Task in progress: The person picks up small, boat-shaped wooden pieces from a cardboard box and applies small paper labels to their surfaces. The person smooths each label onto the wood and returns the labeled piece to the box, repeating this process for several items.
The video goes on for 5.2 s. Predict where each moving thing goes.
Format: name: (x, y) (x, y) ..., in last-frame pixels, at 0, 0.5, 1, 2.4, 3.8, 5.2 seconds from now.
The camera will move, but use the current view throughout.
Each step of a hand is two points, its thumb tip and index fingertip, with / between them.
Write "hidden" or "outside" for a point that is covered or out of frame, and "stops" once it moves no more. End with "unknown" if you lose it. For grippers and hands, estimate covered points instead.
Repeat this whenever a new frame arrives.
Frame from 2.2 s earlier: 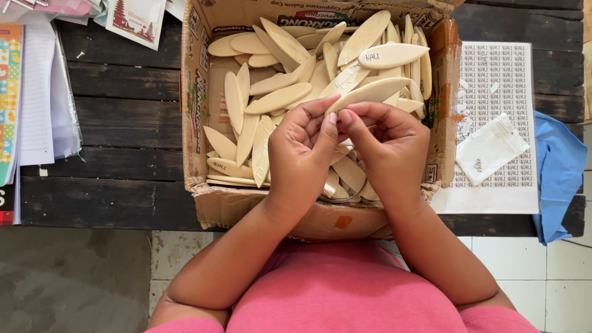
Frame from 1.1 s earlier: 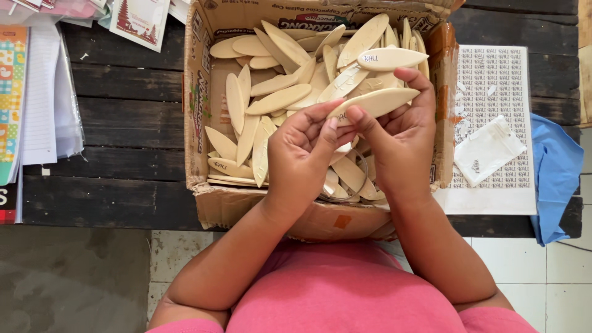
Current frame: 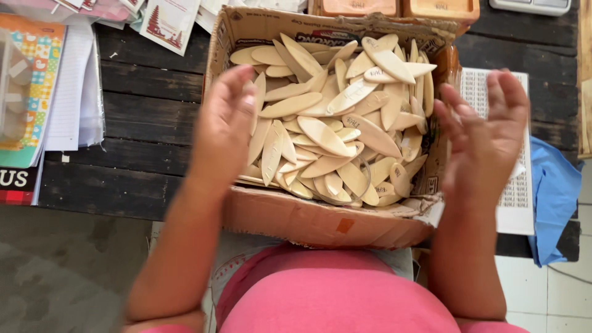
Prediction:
boat-shaped wooden piece: hidden (261, 93) (350, 123) (365, 145) (361, 147) (345, 161)
left hand: (254, 96)/(254, 66) (240, 114)/(248, 92) (336, 121)/(347, 122) (350, 148)/(348, 159) (355, 152)/(346, 159) (343, 154)/(357, 162)
right hand: (450, 112)/(500, 73) (454, 124)/(469, 113) (454, 126)/(456, 116) (462, 140)/(469, 134) (477, 127)/(485, 117) (369, 151)/(382, 141)

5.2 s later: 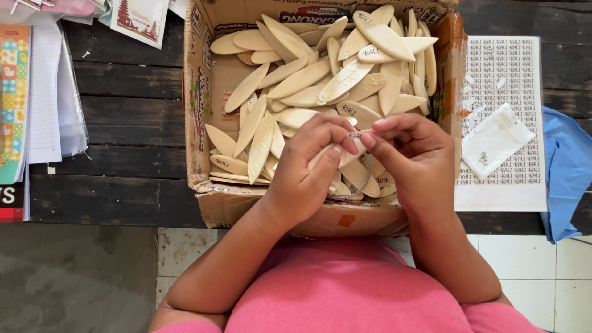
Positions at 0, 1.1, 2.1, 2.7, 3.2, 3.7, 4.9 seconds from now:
small BALI label: (355, 135) (349, 142) (364, 154) (365, 156) stops
left hand: (337, 146)/(353, 154) (353, 150)/(350, 140) (362, 159)/(360, 149) (362, 162)/(360, 152) (361, 165)/(360, 154) stops
right hand: (366, 139)/(380, 127) (363, 151)/(375, 132) (369, 159)/(384, 137) (369, 162)/(387, 142) stops

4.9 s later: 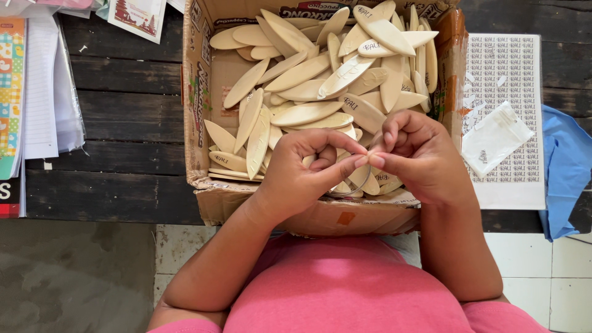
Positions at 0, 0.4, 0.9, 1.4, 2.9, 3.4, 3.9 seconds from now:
boat-shaped wooden piece: (333, 153) (333, 153) (332, 150) (331, 148) (347, 149) (356, 155) (349, 148)
small BALI label: (367, 155) (368, 156) (368, 156) (365, 151) (384, 141) (390, 139) (377, 137)
right hand: (371, 161)/(388, 141) (370, 160)/(389, 140) (371, 161)/(393, 143) (370, 156)/(401, 138) (397, 149)/(398, 135) (396, 131)/(405, 134) (382, 146)/(384, 135)

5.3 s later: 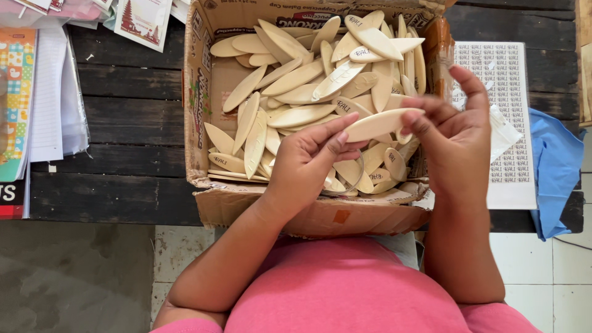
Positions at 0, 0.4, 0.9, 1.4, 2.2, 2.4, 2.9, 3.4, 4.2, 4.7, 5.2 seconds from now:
boat-shaped wooden piece: (381, 125) (380, 117) (376, 111) (374, 110) (373, 109) (373, 109) (372, 109) (371, 107) (370, 112) (367, 112) (373, 120)
small BALI label: hidden (358, 133) (350, 130) (348, 129) (347, 128) (347, 128) (347, 129) (346, 127) (342, 126) (339, 126) (344, 131)
left hand: (347, 138)/(359, 116) (340, 134)/(353, 109) (341, 135)/(352, 108) (339, 133)/(351, 108) (339, 133)/(351, 106) (339, 134)/(351, 107) (339, 133)/(351, 108) (344, 138)/(352, 108) (335, 132)/(344, 111) (333, 131)/(340, 111) (338, 134)/(347, 116)
right hand: (403, 121)/(447, 74) (368, 133)/(369, 133) (357, 128)/(361, 129) (353, 128)/(359, 128) (353, 127)/(359, 127) (354, 126)/(359, 128) (354, 125)/(357, 127) (352, 123)/(356, 126) (344, 130)/(351, 128) (362, 115)/(400, 102) (352, 126)/(400, 96)

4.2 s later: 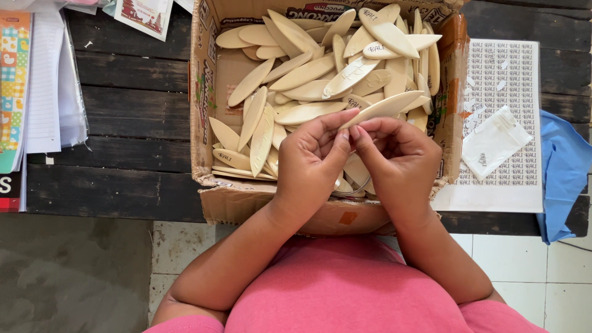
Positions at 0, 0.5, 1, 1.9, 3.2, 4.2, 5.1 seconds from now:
boat-shaped wooden piece: (381, 111) (378, 112) (385, 121) (378, 122) (414, 117) stops
boat-shaped wooden piece: hidden hidden hidden hidden hidden (264, 70) (359, 128)
small BALI label: (351, 125) (348, 125) (354, 131) (351, 132) (390, 134) stops
left hand: (345, 131)/(355, 110) (343, 131)/(351, 110) (350, 134)/(358, 115) (350, 138)/(357, 115) (287, 116)/(292, 92) (269, 91)/(263, 75) (357, 142)/(368, 96)
right hand: (355, 129)/(362, 127) (375, 115)/(415, 103) (365, 126)/(416, 97) (381, 122)/(405, 97) (472, 110)/(496, 76) (445, 120)/(452, 101) (536, 104)/(541, 95)

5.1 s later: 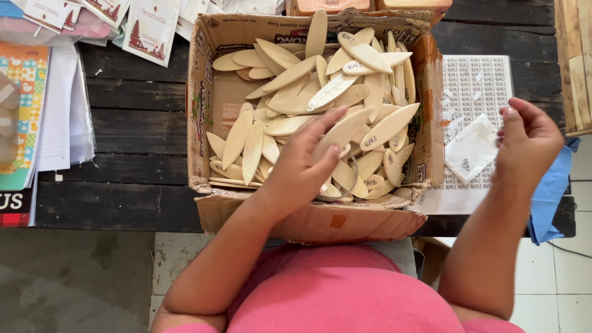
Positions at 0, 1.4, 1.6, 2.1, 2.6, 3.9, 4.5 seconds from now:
boat-shaped wooden piece: (340, 135) (342, 151) (342, 151) (344, 150) (340, 144) (328, 154) (328, 156)
small BALI label: hidden (468, 124) (468, 122) (476, 119) (348, 143) (348, 149) (345, 150)
small white plastic bag: (473, 149) (461, 148) (462, 148) (464, 146) (456, 137) stops
left hand: (338, 148)/(347, 107) (332, 153)/(334, 142) (332, 153)/(335, 141) (333, 152)/(336, 141) (341, 158)/(349, 144) (340, 148)/(339, 141) (343, 151)/(340, 144)
right hand: (508, 111)/(511, 102) (471, 126)/(475, 124) (469, 123)/(476, 126) (475, 122)/(482, 123) (353, 145)/(361, 145) (352, 153)/(350, 151) (352, 153)/(352, 150)

